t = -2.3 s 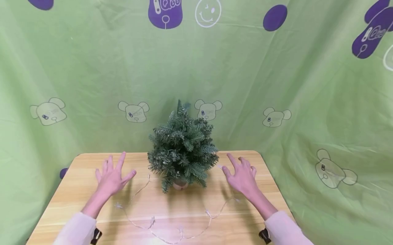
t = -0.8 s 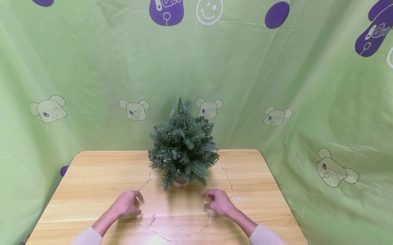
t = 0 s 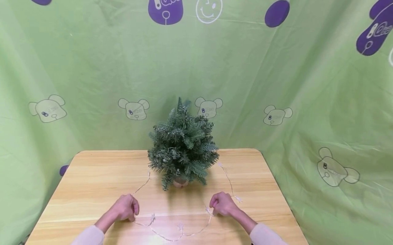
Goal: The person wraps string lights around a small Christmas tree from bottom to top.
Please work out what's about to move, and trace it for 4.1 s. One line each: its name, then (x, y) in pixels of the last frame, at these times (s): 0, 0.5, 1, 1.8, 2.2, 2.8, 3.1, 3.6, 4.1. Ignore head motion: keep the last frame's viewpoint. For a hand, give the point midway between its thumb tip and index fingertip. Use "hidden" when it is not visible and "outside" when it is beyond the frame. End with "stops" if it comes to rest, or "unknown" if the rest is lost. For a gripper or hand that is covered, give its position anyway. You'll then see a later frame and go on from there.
white star string lights: (181, 238) (180, 237) (183, 224) (178, 194) (179, 194) (181, 189) (182, 189) (185, 180) (185, 180)
left hand: (145, 216) (141, 217) (141, 218) (138, 201) (132, 199) (126, 195) (122, 195) (119, 175) (128, 154)
right hand: (222, 209) (221, 214) (229, 203) (246, 187) (255, 185) (261, 184) (262, 182) (265, 182) (266, 181)

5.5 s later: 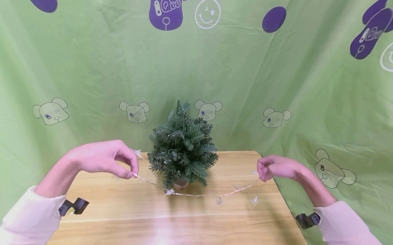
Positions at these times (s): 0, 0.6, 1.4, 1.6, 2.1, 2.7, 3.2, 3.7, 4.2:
white star string lights: (200, 195) (204, 184) (212, 148) (213, 149) (214, 151) (215, 164) (226, 155) (235, 153) (244, 155)
left hand: (144, 176) (150, 166) (165, 164) (165, 167) (157, 175) (148, 172) (175, 166) (194, 163) (199, 166)
right hand: (272, 176) (279, 159) (287, 124) (287, 121) (293, 125) (291, 128) (309, 113) (324, 105) (334, 102)

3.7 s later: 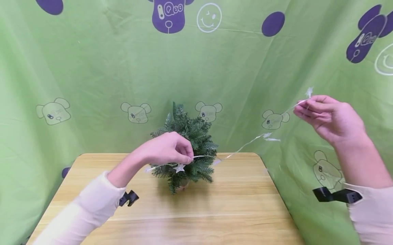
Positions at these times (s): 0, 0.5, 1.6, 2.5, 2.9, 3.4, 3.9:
white star string lights: (238, 150) (247, 151) (249, 150) (248, 153) (249, 149) (243, 152) (249, 130)
left hand: (200, 162) (205, 165) (211, 160) (218, 160) (249, 143) (279, 129) (268, 118)
right hand: (317, 102) (327, 99) (325, 104) (323, 104) (320, 101) (309, 102) (308, 105)

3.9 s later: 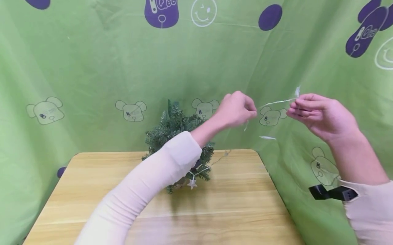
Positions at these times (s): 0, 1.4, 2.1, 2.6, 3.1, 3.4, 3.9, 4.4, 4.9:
white star string lights: (246, 128) (230, 93) (219, 96) (228, 89) (242, 97) (246, 98) (221, 91) (196, 93) (179, 102)
left hand: (265, 115) (240, 87) (225, 83) (234, 84) (249, 93) (254, 95) (230, 89) (204, 90) (189, 97)
right hand: (306, 102) (290, 114) (286, 116) (284, 117) (283, 118) (283, 118) (283, 119) (274, 124) (273, 128)

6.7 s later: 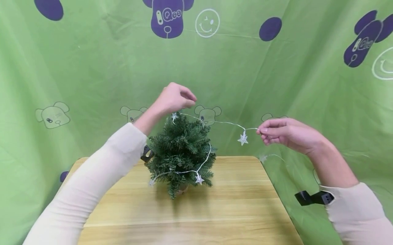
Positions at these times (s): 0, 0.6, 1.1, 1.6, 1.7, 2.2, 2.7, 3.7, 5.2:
white star string lights: (176, 118) (176, 118) (176, 118) (175, 119) (175, 118) (174, 118) (175, 118) (173, 119) (178, 165)
left hand: (205, 104) (226, 122) (214, 104) (200, 95) (197, 94) (188, 90) (186, 89) (159, 109) (165, 151)
right hand: (268, 133) (271, 134) (269, 136) (264, 137) (261, 137) (253, 136) (253, 135) (248, 143) (260, 143)

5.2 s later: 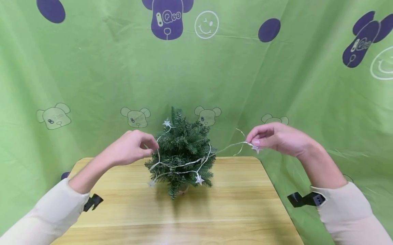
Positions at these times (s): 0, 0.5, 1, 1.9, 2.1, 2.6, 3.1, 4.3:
white star string lights: (178, 165) (179, 165) (178, 165) (178, 161) (179, 158) (180, 154) stops
left hand: (165, 152) (166, 151) (165, 155) (179, 140) (178, 140) stops
right hand: (259, 143) (260, 142) (258, 141) (264, 123) (267, 120) (274, 122) (282, 138) (264, 123)

